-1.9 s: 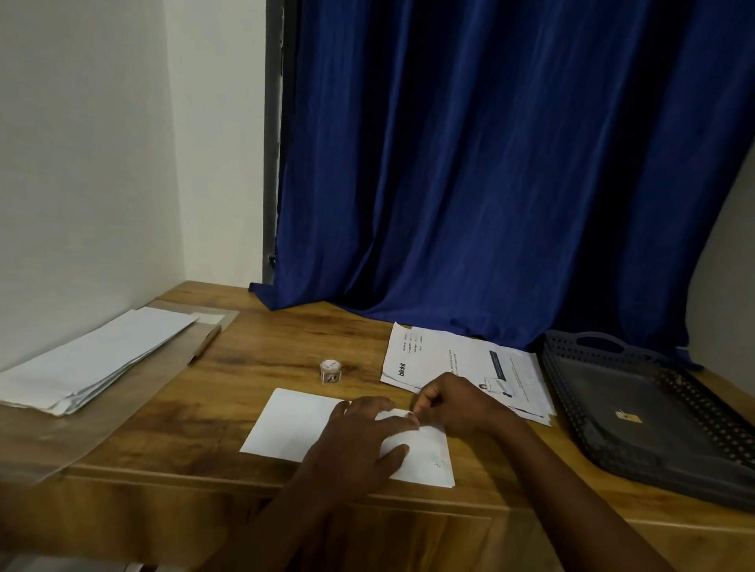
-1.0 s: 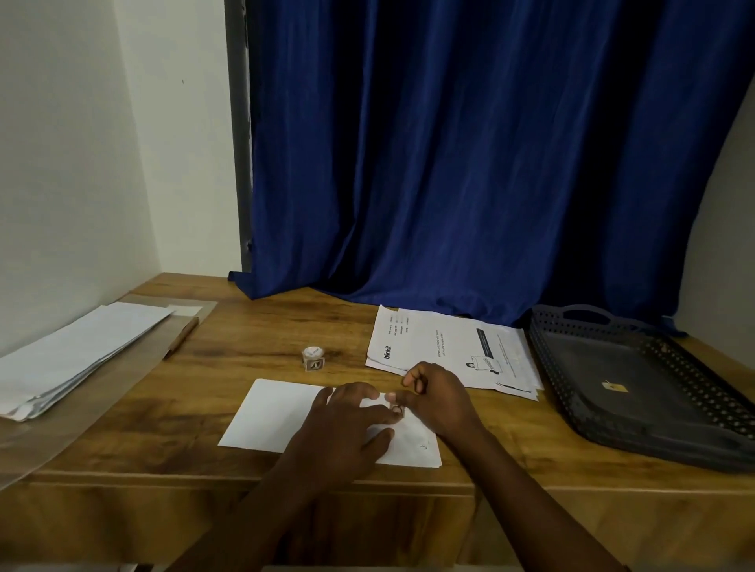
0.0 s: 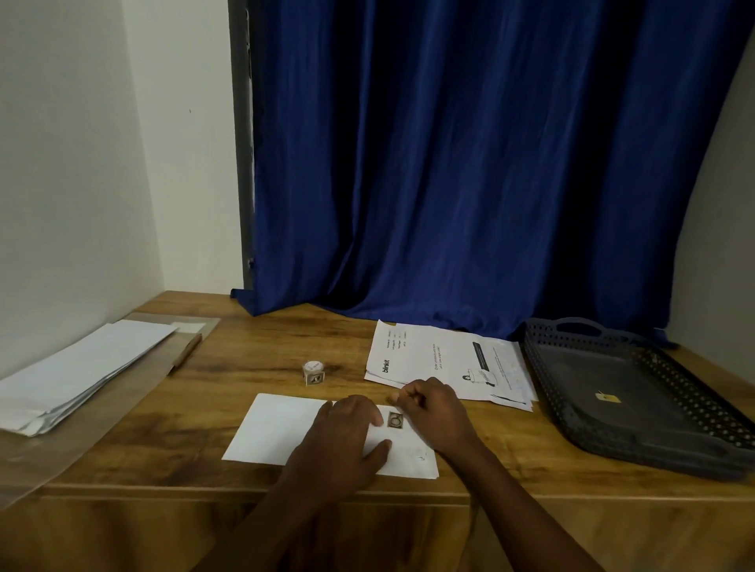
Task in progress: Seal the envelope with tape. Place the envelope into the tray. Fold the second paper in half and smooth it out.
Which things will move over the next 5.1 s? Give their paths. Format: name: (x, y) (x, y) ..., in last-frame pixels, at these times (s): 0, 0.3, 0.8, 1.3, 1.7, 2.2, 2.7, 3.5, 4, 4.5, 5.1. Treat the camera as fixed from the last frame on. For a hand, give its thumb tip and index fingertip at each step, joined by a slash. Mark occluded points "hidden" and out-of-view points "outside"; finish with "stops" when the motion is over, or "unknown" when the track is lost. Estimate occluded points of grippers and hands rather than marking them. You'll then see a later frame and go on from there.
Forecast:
white envelope with tape piece: (333, 435) (333, 435) (340, 433) (496, 346) (643, 322) (619, 393) (609, 398) stops
printed blinkit paper sheet: (448, 361) (448, 361) (448, 361) (448, 361) (448, 361) (448, 361) (448, 361) (453, 362) (418, 441) (402, 447) (401, 445)
left hand: (392, 441)/(385, 416) (394, 439)/(371, 378) (398, 440)/(375, 377) (407, 432)/(394, 376) (503, 456)/(492, 416) (507, 456)/(493, 421) (468, 419)/(465, 400) (357, 416)/(349, 387) (290, 372)/(302, 366) (355, 409)/(355, 380) (363, 435)/(353, 393)
right hand: (392, 392)/(398, 400) (388, 391)/(384, 400) (361, 408)/(373, 405) (526, 341)/(525, 346) (670, 326)/(671, 334) (640, 389)/(659, 391) (438, 376)/(448, 350) (419, 380)/(420, 382) (392, 501)/(388, 496) (374, 436)/(363, 429) (388, 417)/(398, 389)

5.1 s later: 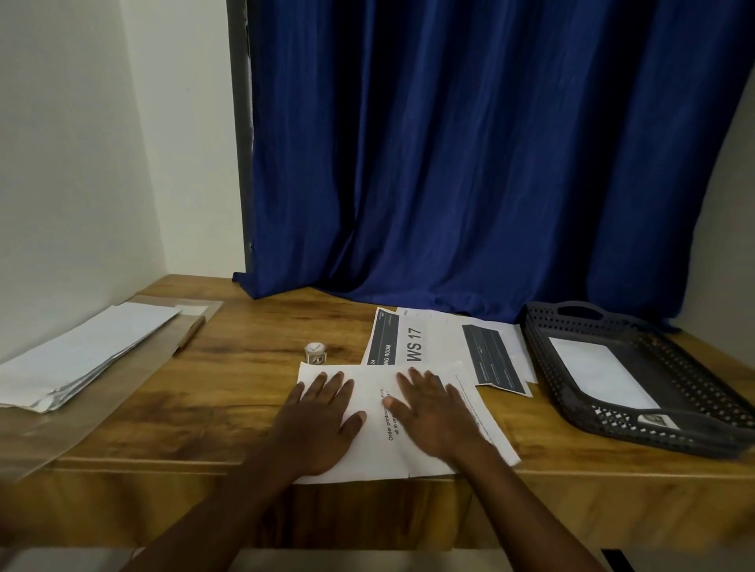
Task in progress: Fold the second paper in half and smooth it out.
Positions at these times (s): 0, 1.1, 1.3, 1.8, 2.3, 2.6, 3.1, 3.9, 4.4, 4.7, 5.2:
printed blinkit paper sheet: (401, 422) (394, 421) (394, 421) (394, 421) (394, 421) (394, 420) (397, 417) (394, 407) (389, 404) (389, 399) (337, 405)
small patterned tape roll: (315, 353) (315, 352) (316, 352) (235, 340) (214, 358) stops
left hand: (363, 412)/(355, 373) (356, 368)/(336, 335) (333, 365)/(304, 330) (255, 341)/(235, 339) (377, 396)/(365, 358) (380, 420)/(365, 375) (382, 442)/(377, 402) (360, 424)/(357, 382) (359, 424)/(357, 383) (362, 423)/(367, 388) (273, 360)/(274, 344)
right hand: (388, 396)/(399, 369) (412, 390)/(426, 367) (417, 394)/(425, 366) (423, 400)/(423, 372) (414, 393)/(425, 365) (416, 394)/(427, 366) (385, 406)/(377, 390) (446, 409)/(466, 384) (463, 387)/(470, 374) (439, 348)/(441, 333) (370, 351)/(362, 345)

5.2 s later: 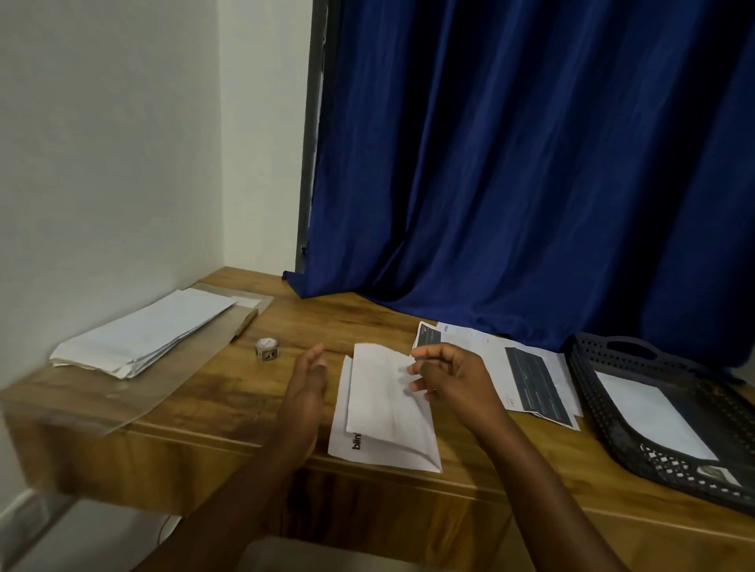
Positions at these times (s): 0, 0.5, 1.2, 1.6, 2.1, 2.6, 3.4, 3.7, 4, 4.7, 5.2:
printed blinkit paper sheet: (387, 409) (377, 416) (369, 422) (361, 423) (366, 424) (416, 436) (415, 439) (417, 433) (419, 411) (414, 408) (410, 407)
left hand: (326, 359)/(328, 343) (327, 362)/(334, 349) (338, 424)/(339, 397) (375, 430)/(364, 392) (378, 429)/(365, 399) (414, 439)/(414, 396) (386, 491)/(392, 416) (366, 458)/(379, 429) (370, 400)/(366, 369) (384, 415)/(375, 383) (402, 415)/(403, 384)
right hand: (421, 362)/(413, 355) (411, 444)/(397, 426) (356, 436)/(343, 424) (381, 442)/(374, 415) (444, 401)/(445, 388) (404, 406)/(400, 385) (444, 492)/(441, 431) (463, 479)/(453, 452) (467, 414)/(474, 387) (461, 421)/(463, 408) (403, 410)/(405, 383)

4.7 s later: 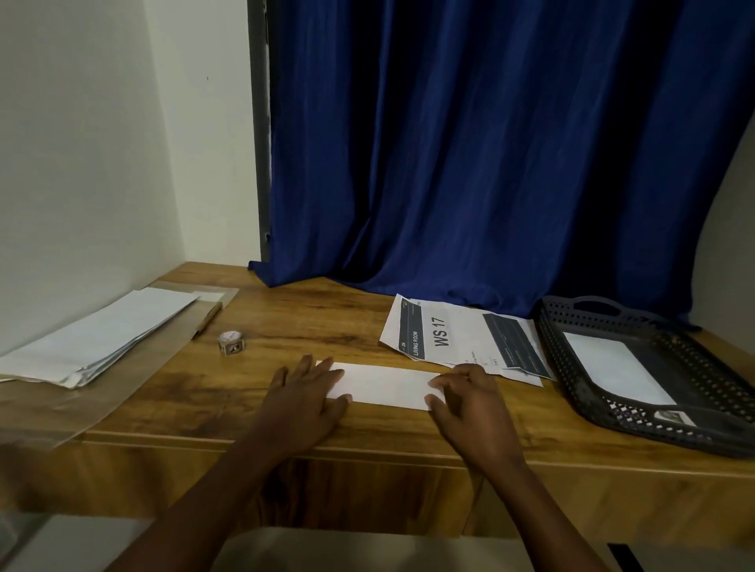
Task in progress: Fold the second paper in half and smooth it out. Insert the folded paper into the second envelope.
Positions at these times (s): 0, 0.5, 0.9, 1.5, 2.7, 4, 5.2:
printed blinkit paper sheet: (383, 386) (380, 385) (379, 385) (370, 434) (373, 400) (374, 398) (492, 468)
plain white envelope: (100, 330) (100, 330) (100, 330) (100, 330) (119, 318) (93, 288) (386, 387)
left hand: (353, 396)/(344, 365) (373, 394)/(373, 364) (377, 397)/(366, 363) (324, 457)/(338, 416) (147, 325)/(130, 307) (71, 278)/(61, 295) (471, 495)/(467, 453)
right hand: (431, 394)/(433, 380) (373, 388)/(375, 362) (379, 392)/(395, 363) (393, 471)/(406, 406) (369, 371)/(379, 352) (373, 372)/(380, 352) (470, 393)/(463, 408)

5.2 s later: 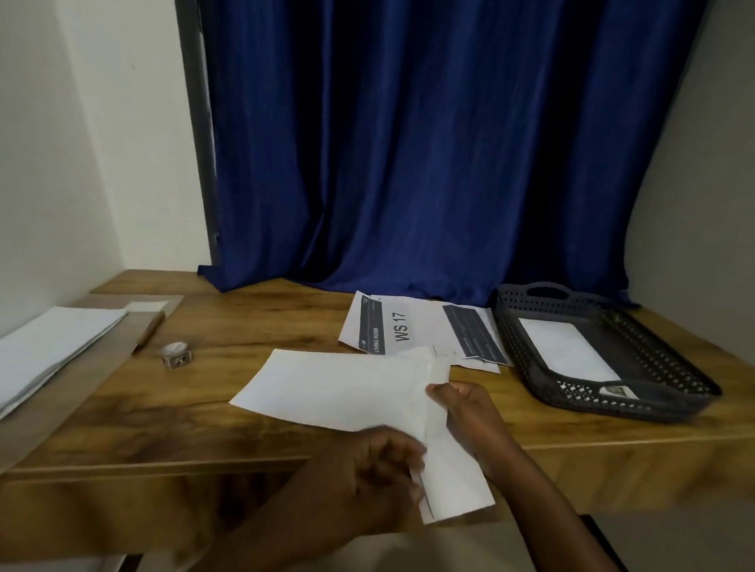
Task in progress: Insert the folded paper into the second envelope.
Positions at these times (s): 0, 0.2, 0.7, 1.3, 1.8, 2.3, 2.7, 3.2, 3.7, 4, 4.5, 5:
printed blinkit paper sheet: (452, 460) (442, 455) (444, 457) (442, 457) (439, 456) (516, 417) (499, 435) (482, 412) (472, 402) (446, 396) (438, 399) (427, 387)
plain white envelope: (342, 389) (342, 389) (335, 390) (331, 391) (329, 391) (320, 389) (319, 388) (313, 390) stops
left hand: (427, 492)/(424, 449) (412, 450)/(404, 344) (410, 445)/(395, 348) (410, 445)/(395, 347) (408, 443)/(397, 350) (406, 431)/(386, 342) (407, 433)/(388, 344) (407, 427)/(383, 340) (406, 429)/(384, 341) (408, 431)/(385, 342) (407, 425)/(381, 340) (405, 425)/(381, 338)
right hand: (428, 387)/(422, 403) (428, 385)/(422, 399) (414, 394)/(412, 402) (404, 399)/(412, 395) (401, 400)/(417, 388) (502, 389)/(497, 370) (462, 415)/(460, 402) (446, 378)/(453, 381) (440, 375)/(436, 374) (408, 373)/(418, 352) (475, 369)/(491, 372) (466, 380)/(464, 386)

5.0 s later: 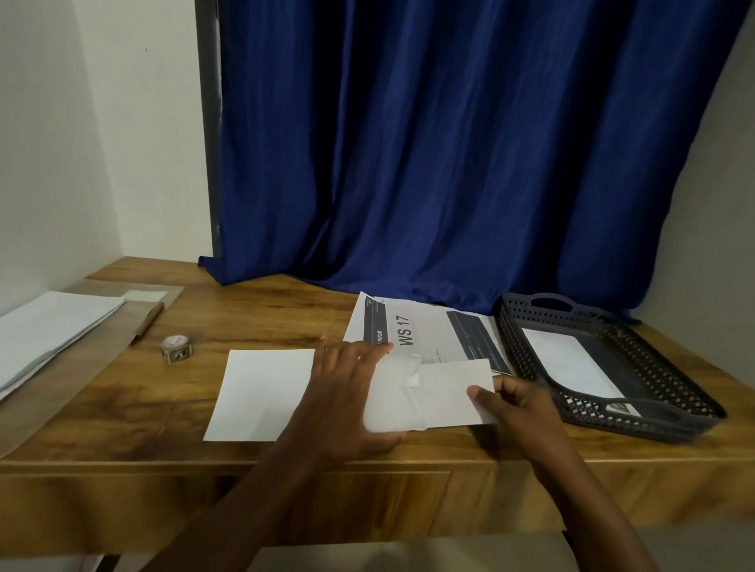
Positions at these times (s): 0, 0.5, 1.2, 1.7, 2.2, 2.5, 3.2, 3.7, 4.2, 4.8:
plain white envelope: (322, 393) (319, 393) (318, 392) (320, 393) (323, 406) (317, 407) (313, 406) (315, 407) (328, 445) (328, 399)
left hand: (412, 433)/(390, 342) (411, 433)/(390, 344) (407, 434)/(391, 348) (410, 434)/(394, 351) (396, 412)/(396, 377) (396, 413)/(395, 379) (391, 413)/(399, 382) (390, 398)/(388, 376) (241, 496)/(266, 429) (256, 382)/(236, 342)
right hand: (474, 390)/(472, 396) (426, 380)/(423, 393) (402, 389)/(393, 395) (414, 384)/(407, 388) (438, 410)/(429, 403) (416, 399)/(402, 385) (405, 444)/(394, 419) (381, 464)/(397, 396) (433, 462)/(413, 440) (405, 388)/(420, 365)

